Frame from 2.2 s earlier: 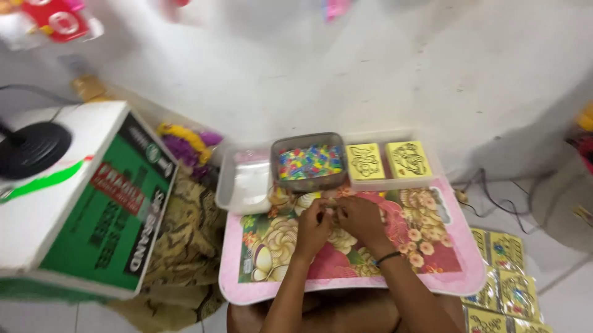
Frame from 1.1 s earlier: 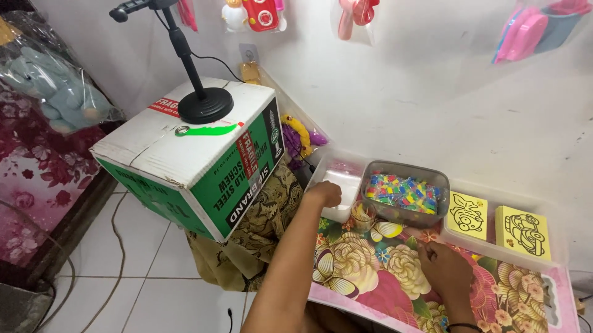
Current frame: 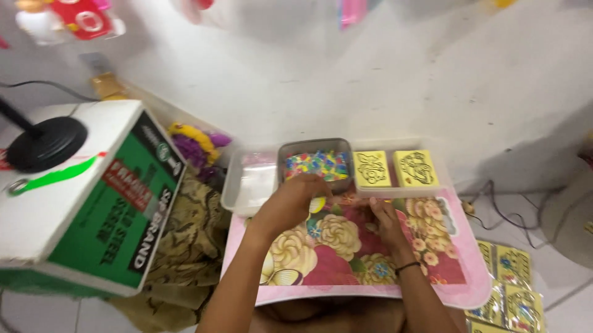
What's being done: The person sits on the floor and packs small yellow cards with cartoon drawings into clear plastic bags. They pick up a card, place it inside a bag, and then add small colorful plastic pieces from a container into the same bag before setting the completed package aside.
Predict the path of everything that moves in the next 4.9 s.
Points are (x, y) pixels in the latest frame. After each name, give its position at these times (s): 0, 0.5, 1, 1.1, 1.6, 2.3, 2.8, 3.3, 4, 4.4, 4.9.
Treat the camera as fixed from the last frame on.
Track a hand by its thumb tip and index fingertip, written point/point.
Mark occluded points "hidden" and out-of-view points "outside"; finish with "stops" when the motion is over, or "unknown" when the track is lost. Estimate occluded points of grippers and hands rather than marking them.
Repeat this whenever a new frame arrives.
clear plastic bag: (335, 205) (347, 237) (354, 208) (351, 209) (342, 210) (346, 210) (346, 213) (350, 206) (347, 204) (345, 207) (350, 208)
left hand: (305, 200)/(328, 199) (353, 227)/(357, 227) (339, 218)/(341, 190) (336, 220)/(343, 197) (332, 209)/(333, 211) (334, 209)/(334, 211) (329, 206)/(332, 210) (322, 208)/(333, 218) (324, 201)/(329, 218) (323, 202)/(324, 221) (320, 201)/(330, 207)
right hand: (372, 196)/(359, 208) (362, 219)/(345, 206) (374, 200)/(373, 201) (370, 202)/(372, 206) (369, 204)/(369, 206) (379, 201)/(373, 202) (367, 202)/(356, 205) (383, 196)/(378, 209) (377, 197)/(362, 202) (384, 201)/(371, 189) (405, 196)/(387, 196)

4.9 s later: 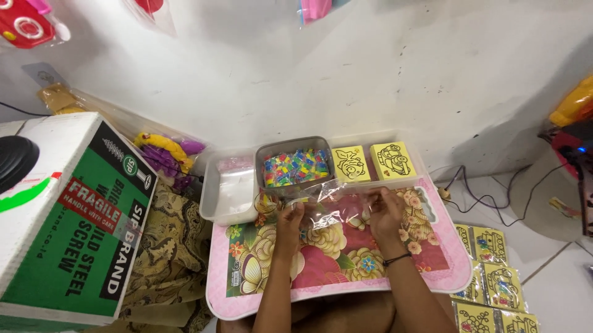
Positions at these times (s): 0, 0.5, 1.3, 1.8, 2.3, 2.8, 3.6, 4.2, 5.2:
clear plastic bag: (332, 205) (319, 210) (319, 207) (320, 213) (318, 204) (324, 205) (328, 208) (341, 213) (342, 211)
yellow card with car drawing: (393, 160) (393, 160) (390, 155) (374, 190) (355, 213) (383, 197) (370, 210) (350, 214) (333, 212)
left hand: (301, 201)/(312, 207) (297, 203)/(313, 206) (295, 205)/(310, 207) (294, 204)/(311, 209) (296, 203)/(311, 205) (304, 202)/(310, 216) (310, 207)/(319, 212) (316, 208)/(328, 217) (321, 215)/(324, 208)
right hand: (385, 188)/(367, 189) (384, 172)/(384, 167) (371, 163)/(383, 165) (397, 183)/(381, 179) (358, 216)/(363, 188) (393, 194)/(397, 188) (376, 204)/(378, 197) (365, 209)/(371, 202) (364, 210)/(363, 203)

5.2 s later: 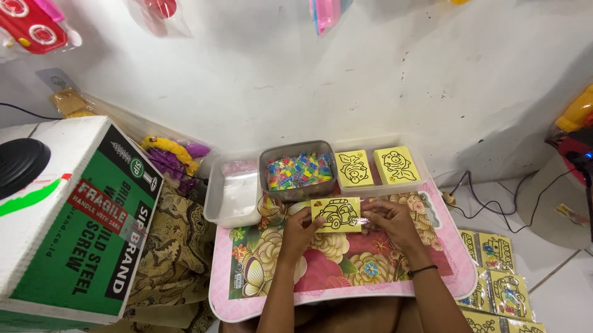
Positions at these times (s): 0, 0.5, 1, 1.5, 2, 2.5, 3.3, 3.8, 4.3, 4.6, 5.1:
left hand: (324, 218)/(326, 211) (322, 220)/(324, 211) (321, 220)/(324, 210) (314, 211)/(319, 228) (312, 210)/(320, 224) (317, 210)/(316, 230) (317, 213)/(317, 232) (316, 210)/(317, 230) (315, 209)/(318, 227) (315, 208)/(318, 229) (316, 207)/(313, 231)
right hand: (366, 213)/(365, 206) (364, 217)/(358, 212) (365, 215)/(359, 209) (367, 213)/(362, 197) (372, 208)/(366, 196) (369, 213)/(361, 206) (369, 213)/(361, 206) (370, 207)/(362, 203) (376, 201)/(366, 196) stops

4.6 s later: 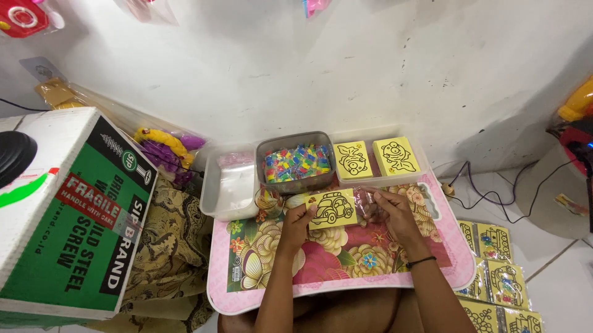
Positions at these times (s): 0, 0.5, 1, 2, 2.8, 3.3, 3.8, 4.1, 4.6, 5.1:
clear plastic bag: (343, 207) (343, 209) (345, 205) (344, 205) (332, 201) (328, 208) (324, 212) (327, 206) (338, 205) (342, 204)
yellow card with car drawing: (331, 208) (331, 210) (334, 206) (333, 206) (320, 203) (319, 208) (318, 212) (316, 206) (327, 205) (327, 206)
small bunch of colorful plastic pieces: hidden hidden hidden hidden hidden hidden hidden (303, 170) (393, 178) (381, 199)
left hand: (314, 201)/(317, 221) (315, 199)/(312, 224) (317, 203)/(314, 226) (315, 203)/(311, 226) (301, 201)/(312, 212) (303, 205)/(311, 220) (303, 204)/(301, 227) (300, 203)/(298, 222) (308, 204)/(317, 208) (305, 205)/(315, 202)
right hand: (377, 194)/(368, 189) (378, 192)/(367, 188) (382, 192)/(372, 187) (382, 191)/(371, 187) (402, 190)/(394, 188) (304, 168)/(293, 160) (294, 185)/(282, 170) (303, 171)/(292, 159) (388, 180)/(392, 163) (389, 200)/(390, 190)

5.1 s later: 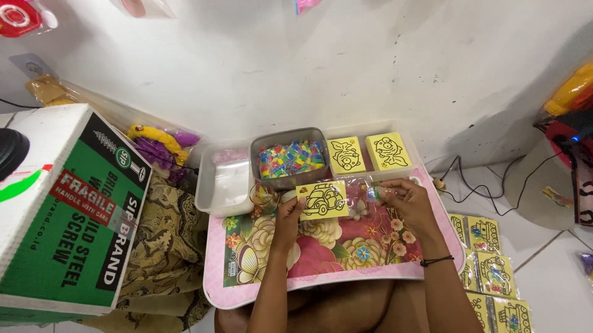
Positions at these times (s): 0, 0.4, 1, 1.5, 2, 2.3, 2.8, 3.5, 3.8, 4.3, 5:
clear plastic bag: (337, 198) (337, 199) (337, 201) (336, 202) (337, 202) (338, 202) (338, 206) (337, 211) stops
yellow card with car drawing: (322, 200) (323, 201) (323, 202) (323, 202) (324, 203) (324, 203) (326, 207) (327, 212) stops
small bunch of colorful plastic pieces: (375, 192) (364, 198) (359, 198) (362, 198) (350, 200) (341, 199) (334, 203) (322, 202) stops
left hand: (300, 200)/(310, 196) (303, 199)/(314, 199) (302, 199)/(314, 203) (301, 200)/(312, 200) (302, 200)/(313, 201) (303, 200)/(314, 204) (303, 202)/(315, 208) (317, 206)/(312, 225) (318, 207)/(310, 225) (321, 208)/(307, 229) (318, 205)/(304, 228)
right hand: (382, 193)/(383, 183) (375, 194)/(376, 184) (370, 199)/(370, 188) (375, 197)/(372, 185) (360, 199)/(364, 190) (353, 199)/(359, 191) (345, 202)/(358, 184) (335, 203)/(343, 207) (334, 205)/(340, 208) stops

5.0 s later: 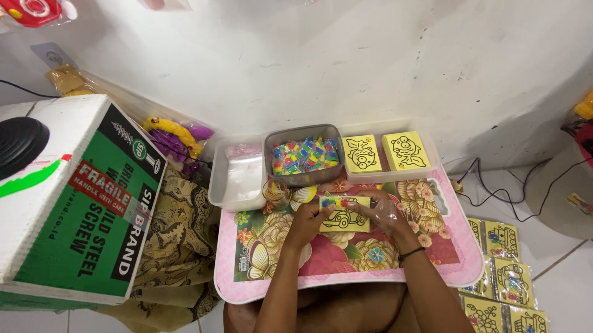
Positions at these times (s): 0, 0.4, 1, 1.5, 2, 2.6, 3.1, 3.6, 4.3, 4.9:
clear plastic bag: (355, 213) (355, 213) (354, 212) (352, 209) (345, 196) (342, 197) (324, 210) (348, 194) (345, 193) (338, 198)
yellow card with car drawing: (345, 214) (344, 214) (344, 212) (342, 209) (333, 199) (332, 199) (321, 210) (338, 196) (335, 197) (330, 200)
small bunch of colorful plastic pieces: (336, 203) (337, 203) (337, 201) (333, 199) (320, 191) (318, 192) hidden hidden hidden (316, 191)
left hand: (332, 203)/(317, 226) (333, 203)/(318, 227) (331, 200)/(317, 224) (329, 200)/(317, 221) (317, 194)/(321, 212) (316, 193)/(323, 208) (314, 197)/(318, 211) (308, 207)/(315, 190) (312, 202)/(316, 194) (315, 199)/(321, 208)
right hand: (349, 207)/(351, 208) (349, 208)/(352, 209) (349, 209)/(354, 209) (351, 198)/(353, 202) (395, 178)/(379, 184) (401, 179)/(395, 188) (303, 195)/(292, 184) (300, 204)/(280, 189) (277, 197)/(276, 196) (345, 160)/(345, 164)

